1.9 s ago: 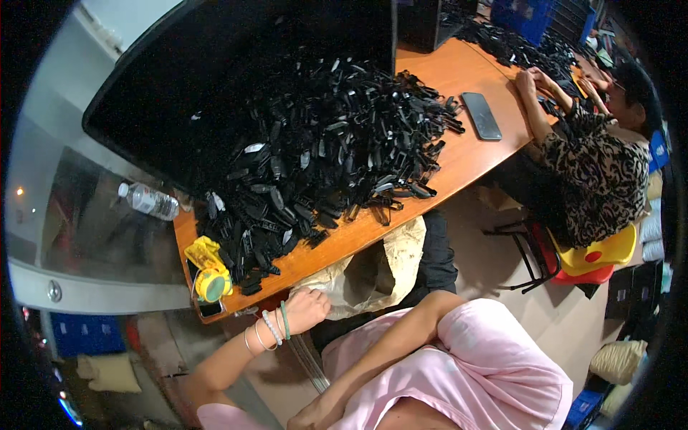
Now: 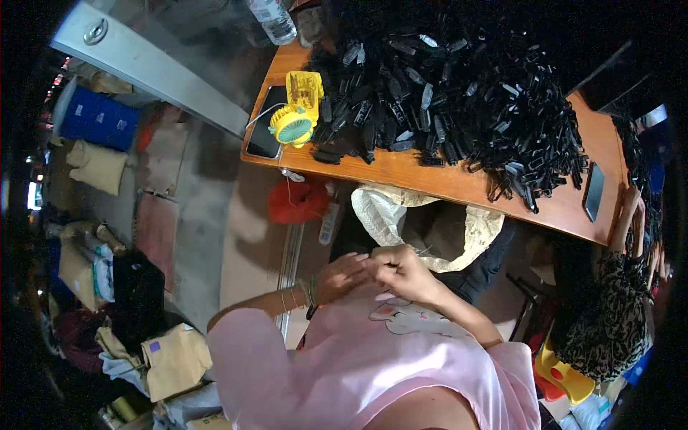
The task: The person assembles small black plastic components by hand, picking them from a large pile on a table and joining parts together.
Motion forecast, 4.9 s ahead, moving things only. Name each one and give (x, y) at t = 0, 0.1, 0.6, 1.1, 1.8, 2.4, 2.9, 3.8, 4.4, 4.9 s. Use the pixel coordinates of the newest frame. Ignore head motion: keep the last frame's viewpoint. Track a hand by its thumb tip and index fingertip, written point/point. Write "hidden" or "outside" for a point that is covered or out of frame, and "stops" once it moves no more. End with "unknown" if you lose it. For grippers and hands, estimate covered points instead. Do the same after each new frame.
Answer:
black plastic clip cover: hidden hidden hidden hidden (315, 189) hidden hidden (439, 220) (448, 230) (449, 229)
black plastic clip frame: hidden hidden hidden hidden hidden hidden hidden (494, 197) (466, 238) (455, 233)
left hand: (363, 290)/(372, 265) (358, 282)/(363, 266) (357, 267)/(360, 250) (321, 198)/(313, 189) (333, 194)/(331, 190) (333, 149)/(327, 160) (328, 156)/(328, 163) (437, 224)/(442, 209) (446, 237)/(447, 219) (453, 235)/(452, 219)
right hand: (367, 262)/(372, 276) (350, 250)/(360, 259) (326, 224)/(330, 219) (383, 274)/(381, 267) (382, 253)/(381, 250) (481, 278)/(499, 261) (484, 266)/(489, 270) (495, 206)/(499, 197) (460, 242)/(462, 216) (450, 250)/(460, 220)

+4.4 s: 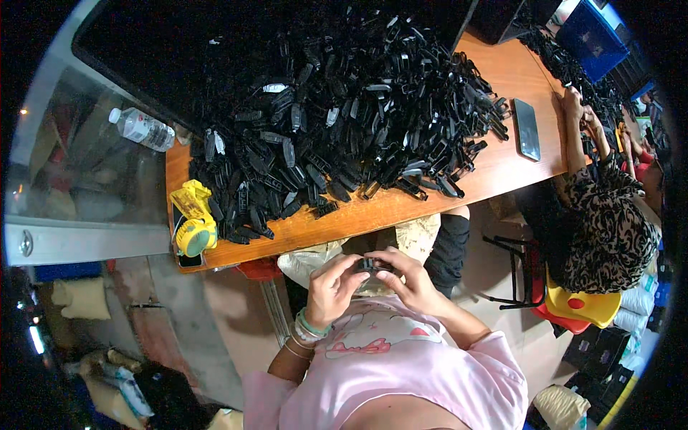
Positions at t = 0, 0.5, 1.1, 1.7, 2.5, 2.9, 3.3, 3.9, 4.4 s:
black plastic clip cover: hidden hidden (319, 252) (324, 229) (348, 250) (351, 257) (352, 254) hidden hidden
black plastic clip frame: (371, 189) (371, 189) (371, 189) (366, 214) (374, 251) (366, 255) (360, 255) hidden hidden
left hand: (364, 271)/(357, 254) (371, 266)/(364, 251) (317, 222)/(334, 236) (332, 225)/(328, 219) (355, 254)/(348, 238) (362, 259)/(352, 250) (364, 254)/(355, 239) (363, 251)/(360, 238) (313, 193)/(300, 193)
right hand: (377, 272)/(369, 247) (378, 277)/(372, 249) (376, 212)/(373, 198) (364, 219)/(360, 208) (373, 255)/(367, 235) (374, 266)/(367, 244) (366, 266)/(361, 240) (392, 238)/(393, 229) (414, 197)/(419, 189)

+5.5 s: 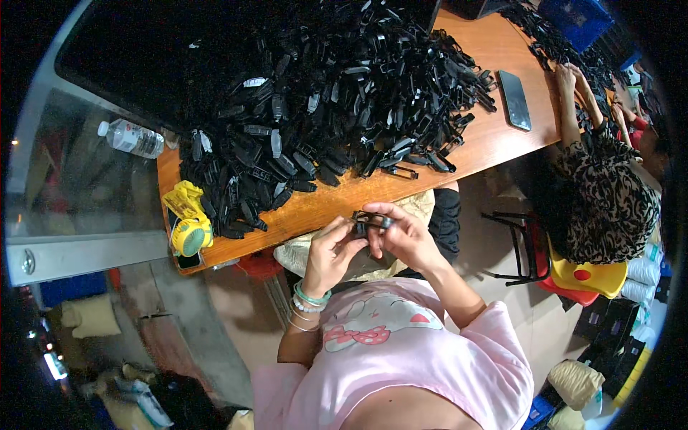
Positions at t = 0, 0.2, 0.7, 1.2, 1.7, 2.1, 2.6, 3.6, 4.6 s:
black plastic clip cover: (358, 229) (358, 231) (356, 241) (363, 237) (305, 229) hidden hidden hidden hidden
black plastic clip frame: (374, 219) (395, 219) (370, 242) (371, 238) hidden hidden hidden hidden hidden
black plastic clip cover: hidden hidden hidden hidden hidden (281, 192) (329, 216) (352, 236) hidden
black plastic clip frame: (402, 172) (402, 172) (402, 172) (402, 172) (402, 172) (388, 191) (385, 197) (361, 237) hidden
left hand: (362, 235)/(361, 218) (363, 239)/(359, 218) (359, 249)/(353, 228) (374, 239)/(372, 225) (286, 205)/(311, 218) (286, 200)/(278, 195) (333, 222)/(330, 208) (363, 237)/(359, 228) (309, 195)/(305, 190)
right hand: (391, 215)/(369, 204) (390, 226)/(381, 205) (379, 249)/(366, 222) (379, 247)/(374, 223) (383, 199)/(388, 183) (392, 195)/(392, 188) (387, 201)/(386, 185) (365, 248)/(360, 222) (379, 185)/(374, 166)

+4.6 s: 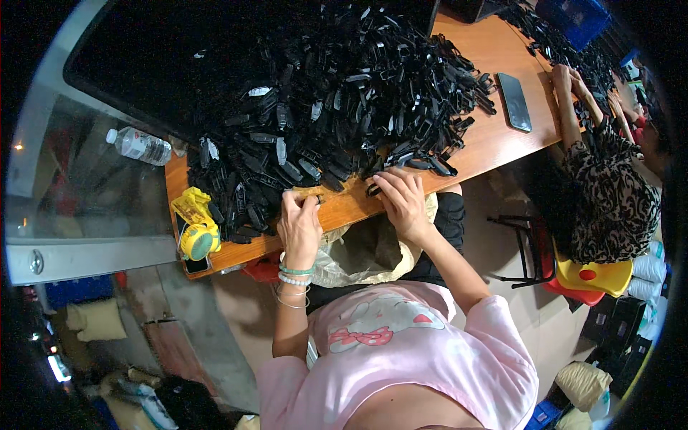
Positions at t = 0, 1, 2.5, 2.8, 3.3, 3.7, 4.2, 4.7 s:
black plastic clip cover: (312, 200) (363, 238) hidden hidden hidden hidden hidden hidden
black plastic clip frame: (375, 188) (373, 238) hidden hidden hidden hidden hidden hidden
black plastic clip cover: hidden hidden (333, 183) (336, 203) (363, 227) (365, 231) (366, 234) (366, 237)
black plastic clip frame: hidden hidden (384, 182) (379, 193) (388, 212) (385, 222) (382, 231) (377, 239)
left hand: (314, 201)/(310, 196) (372, 244)/(362, 229) (332, 191)/(337, 179) (339, 201)/(332, 191) (368, 233)/(365, 214) (370, 239)/(367, 224) stops
right hand: (382, 190)/(376, 171) (380, 247)/(368, 221) (393, 183)/(384, 167) (390, 192)/(383, 179) (388, 218)/(380, 190) (386, 227)/(379, 202) (381, 242)/(376, 222) (380, 247)/(375, 223)

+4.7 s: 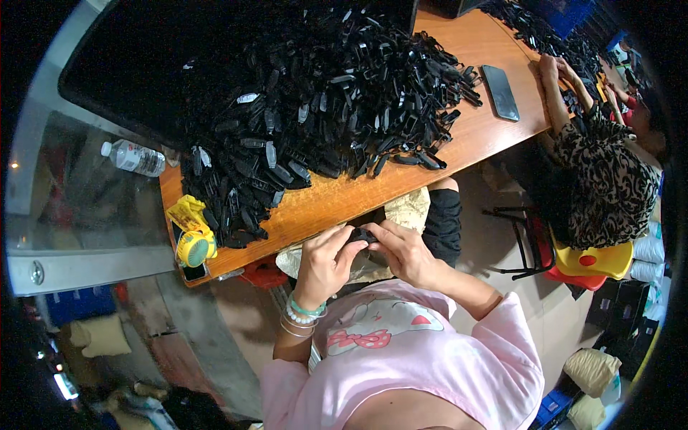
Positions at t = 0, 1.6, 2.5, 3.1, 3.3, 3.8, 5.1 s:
black plastic clip cover: hidden (319, 199) (354, 223) (358, 219) (358, 225) hidden hidden
black plastic clip frame: hidden (366, 187) (369, 223) (366, 225) (368, 228) hidden hidden
black plastic clip cover: hidden hidden hidden hidden hidden (328, 172) (349, 226)
black plastic clip frame: hidden hidden hidden hidden hidden (429, 162) (366, 223)
left hand: (361, 237)/(354, 225) (320, 199)/(322, 191) (353, 226)/(348, 210) (357, 223)/(354, 206) (354, 229)/(358, 215) (331, 178)/(333, 167) (346, 233)/(344, 217)
right hand: (373, 243)/(367, 220) (367, 195)/(371, 189) (375, 230)/(362, 208) (368, 230)/(365, 204) (369, 230)/(372, 216) (427, 171)/(432, 160) (373, 231)/(363, 208)

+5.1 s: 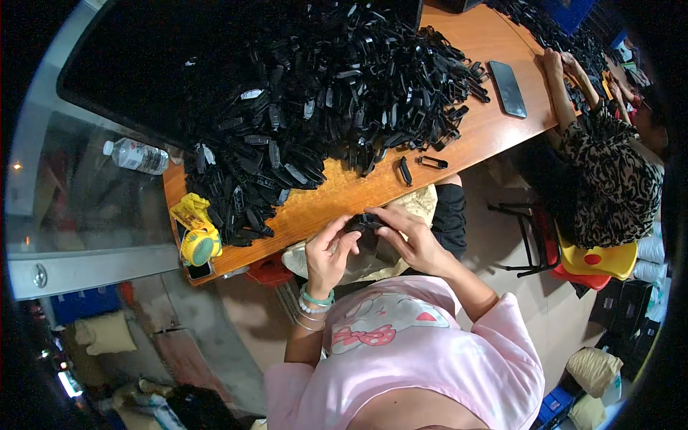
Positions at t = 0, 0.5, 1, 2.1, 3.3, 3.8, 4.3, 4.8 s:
black plastic clip cover: hidden hidden hidden (289, 188) (353, 224) hidden hidden hidden
black plastic clip frame: (404, 171) (404, 171) (404, 171) (400, 166) (360, 225) hidden hidden hidden
black plastic clip cover: hidden hidden hidden hidden hidden hidden (289, 192) (363, 229)
black plastic clip frame: (432, 162) (432, 162) (432, 162) (432, 162) (432, 162) (432, 162) (420, 170) (381, 222)
left hand: (353, 231)/(350, 214) (355, 235)/(351, 217) (363, 228)/(357, 217) (301, 171)/(292, 178) (364, 225)/(351, 212) (360, 234)/(357, 224) (301, 195)/(298, 199) (366, 235)/(362, 220)
right hand: (380, 229)/(371, 205) (385, 237)/(371, 210) (385, 237)/(368, 208) (402, 173)/(410, 161) (371, 238)/(359, 210) (382, 228)/(382, 218) (425, 174)/(428, 164) (383, 226)/(375, 206)

